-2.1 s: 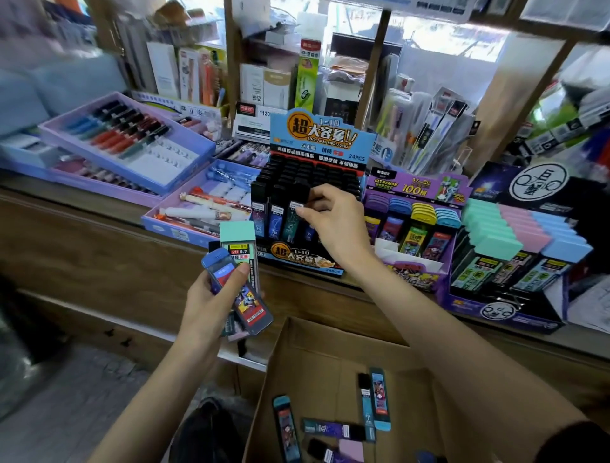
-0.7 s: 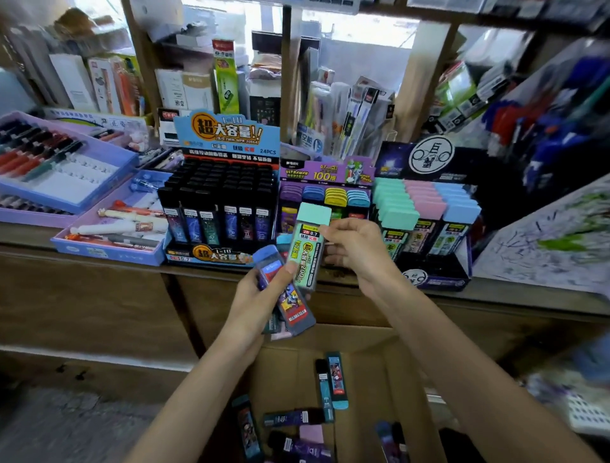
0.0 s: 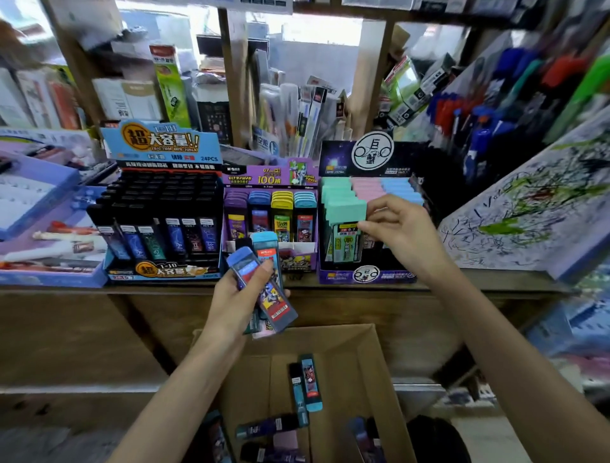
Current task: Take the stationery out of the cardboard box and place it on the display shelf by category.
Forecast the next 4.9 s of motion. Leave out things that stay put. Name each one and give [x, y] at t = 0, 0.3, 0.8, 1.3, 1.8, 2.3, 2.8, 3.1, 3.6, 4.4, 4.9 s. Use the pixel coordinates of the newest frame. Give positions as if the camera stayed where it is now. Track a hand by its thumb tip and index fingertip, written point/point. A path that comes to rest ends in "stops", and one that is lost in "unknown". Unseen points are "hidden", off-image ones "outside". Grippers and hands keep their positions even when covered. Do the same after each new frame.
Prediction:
mint green lead case: [345, 230] [339, 241] stops
teal Ultraman lead case: [268, 260] [272, 260] [285, 261] [281, 257] [302, 195] [304, 222] stops
pink lead case: [264, 320] [267, 320] [274, 323] [257, 283] [231, 268] [234, 270] [267, 270] [294, 264] [395, 223] [371, 230] [374, 228]
blue Ultraman lead case: [262, 289] [266, 289] [277, 291] [257, 295] [225, 286] [229, 288] [255, 292] [276, 281] [292, 272] [308, 281] [311, 284]
left hand: [270, 263]/[270, 259] [274, 263]/[274, 258] [286, 265]/[286, 257] [267, 270]/[267, 260] [234, 261]/[237, 255] [238, 265]/[239, 255] [265, 268]/[270, 257] [287, 257]/[288, 242] [310, 244]/[313, 244] [329, 258]/[327, 257] [334, 263]/[330, 262]
right hand: [356, 225]/[363, 215] [350, 234]/[351, 226] [352, 236]/[359, 236] [285, 226]/[289, 225] [309, 175]/[313, 164] [304, 203]/[306, 201] [257, 248]/[260, 252] [290, 238]/[292, 239] [410, 198]/[412, 195] [378, 215]/[382, 206] [371, 218]/[371, 221]

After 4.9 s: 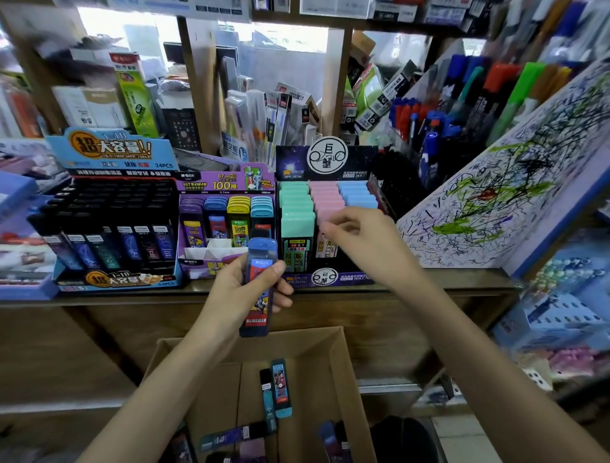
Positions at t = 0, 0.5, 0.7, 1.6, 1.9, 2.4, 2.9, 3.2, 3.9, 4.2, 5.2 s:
blue Ultraman lead case: [258, 287] [225, 274] [210, 222] [218, 225] stops
purple lead tube with black cap: hidden [200, 290] [150, 295] [142, 298] [144, 298] [126, 228] [114, 245] [124, 248] stops
teal Ultraman lead case: [280, 388] [280, 388] [280, 388] [280, 388] [280, 388] [280, 388] [280, 388] [280, 388] [280, 388] [280, 388] [268, 395]
teal Ultraman lead case: [182, 445] [182, 445] [182, 445] [182, 445] [182, 445] [182, 445] [182, 445] [182, 445] [182, 445] [177, 436] [217, 427]
teal lead tube with black cap: [268, 400] [268, 400] [268, 400] [268, 400] [268, 400] [268, 400] [268, 400] [268, 400] [268, 400] [268, 400] [254, 403]
left hand: [281, 266]/[281, 265] [199, 257]/[229, 263] [145, 261]/[178, 271] [141, 269]/[152, 277] [146, 264]/[157, 272] [99, 284]/[76, 257] [95, 295]/[79, 271] [93, 296]/[77, 271] [154, 380]/[155, 361] [205, 437]/[181, 420] [220, 428]/[205, 414]
right hand: [321, 221]/[323, 223] [237, 235]/[243, 240] [228, 190]/[231, 191] [219, 206]/[231, 194] [145, 246]/[151, 253] [117, 192]/[121, 198] [97, 214]/[100, 211] [113, 223]/[121, 221] [221, 337]/[219, 334] [279, 395]/[282, 383] [254, 410]/[268, 401]

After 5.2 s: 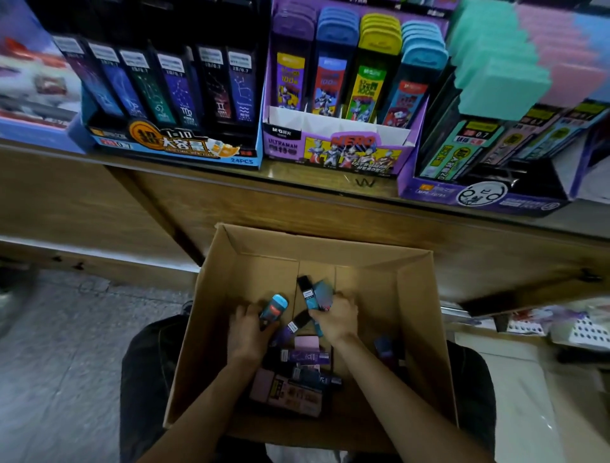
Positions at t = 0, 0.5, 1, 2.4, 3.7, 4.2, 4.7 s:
teal Ultraman lead case: [324, 297] [317, 300] [322, 309] [487, 27] [460, 16] hidden hidden
teal Ultraman lead case: [271, 313] [271, 306] [284, 292] [275, 162] [348, 152] [423, 77] [407, 94]
teal lead tube with black cap: [311, 302] [305, 300] [305, 302] [281, 203] [318, 193] [277, 193] [269, 202]
left hand: [277, 319]/[261, 301] [279, 315]/[267, 300] [301, 289]/[290, 284] [287, 172]/[289, 144] [329, 157]/[335, 144] [290, 165]/[300, 179] [284, 178]/[285, 180]
right hand: [310, 309]/[324, 302] [310, 312]/[317, 306] [300, 305]/[303, 302] outside [378, 98]/[370, 92] [459, 17]/[454, 0] [399, 52]/[415, 15]

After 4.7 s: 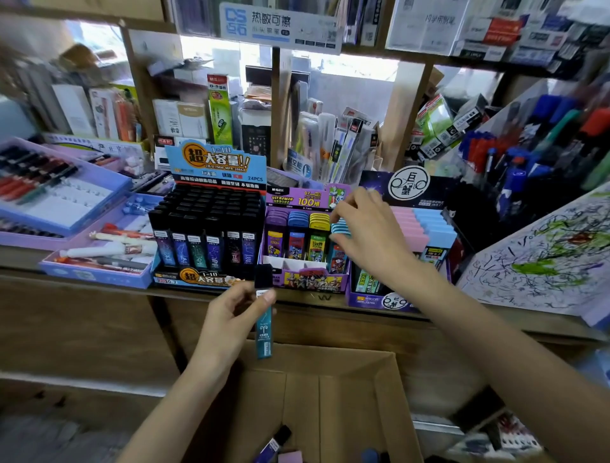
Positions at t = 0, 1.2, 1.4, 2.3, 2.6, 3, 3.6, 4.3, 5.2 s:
teal lead tube with black cap: [263, 311] [233, 251] [233, 251] [230, 246] stops
blue Ultraman lead case: [370, 456] hidden hidden hidden outside outside outside [347, 442] [298, 375]
indigo lead tube with black cap: hidden hidden hidden hidden outside [341, 460] [350, 462] [357, 411] [346, 366]
pink lead case: hidden hidden hidden outside outside [285, 455] outside [301, 421] [284, 364]
purple lead tube with teal end: [272, 446] [272, 446] [272, 446] [272, 446] [272, 446] [269, 429] [292, 450] [287, 445] [278, 402]
left hand: [272, 296]/[272, 298] [196, 281]/[193, 268] [197, 282]/[193, 264] outside/[285, 440] outside/[288, 444] outside/[267, 420] outside/[287, 445] [304, 418]/[303, 414] [296, 374]/[289, 357]
right hand: [328, 232]/[333, 218] [228, 232]/[236, 219] [227, 231]/[238, 238] outside outside outside/[345, 448] outside [337, 423]/[337, 414] [336, 379]/[340, 360]

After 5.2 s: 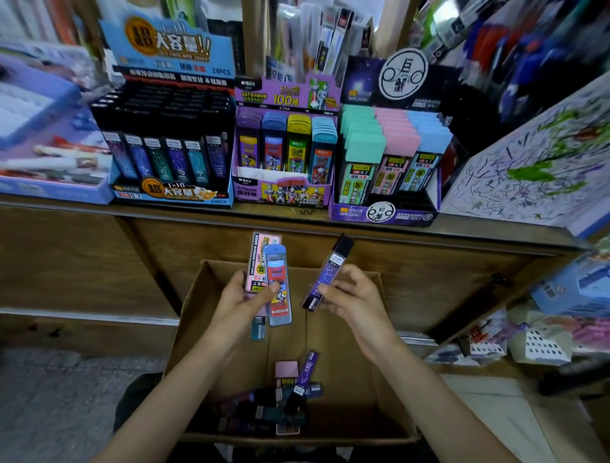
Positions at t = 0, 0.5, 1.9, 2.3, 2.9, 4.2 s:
blue Ultraman lead case: [277, 284] [196, 236] [170, 218] [235, 169] [270, 147] [271, 145]
indigo lead tube with black cap: [327, 273] [240, 155] [217, 157] stops
pink lead case: [260, 269] [169, 221] [143, 199] [185, 200] [189, 202] [302, 194]
purple lead tube with teal end: [258, 310] [184, 272] [157, 257] [188, 263] [188, 265] [255, 197]
left hand: [277, 285]/[270, 271] [191, 238]/[188, 222] [164, 218]/[165, 199] [188, 204]/[199, 192] [187, 204]/[201, 192] [284, 170]/[275, 155]
right hand: [318, 288]/[322, 271] [237, 168]/[243, 156] [182, 164]/[182, 179] [248, 142]/[254, 141] [278, 139]/[286, 141] [310, 231]/[312, 203]

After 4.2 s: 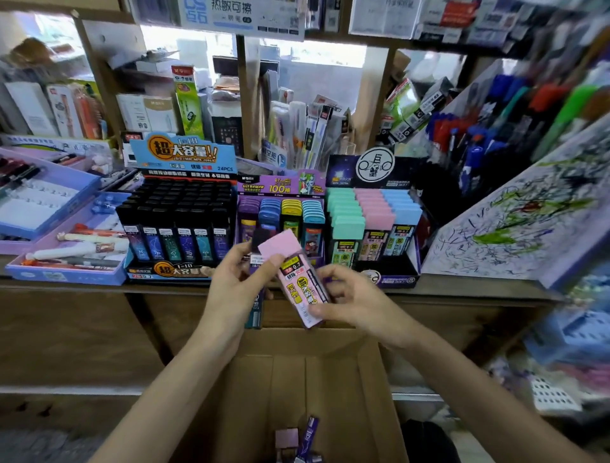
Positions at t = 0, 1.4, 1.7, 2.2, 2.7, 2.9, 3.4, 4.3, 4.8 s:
pink lead case: [295, 278] [375, 242] stops
purple lead tube with teal end: [255, 280] [293, 298] [293, 291] [230, 276] [145, 239] [144, 242] [136, 248] stops
left hand: [279, 259]/[271, 244] [303, 270]/[312, 265] [301, 263]/[305, 260] [222, 258]/[225, 249] [133, 275]/[110, 260] [130, 276]/[116, 268] [129, 275]/[117, 268] [191, 408]/[185, 379] [181, 414]/[180, 375]
right hand: [304, 308]/[305, 282] [380, 229]/[390, 232] [377, 220]/[379, 223] [237, 234]/[233, 239] [129, 210]/[138, 204] [118, 215]/[127, 205] [127, 220]/[148, 233] outside/[255, 447] outside/[232, 461]

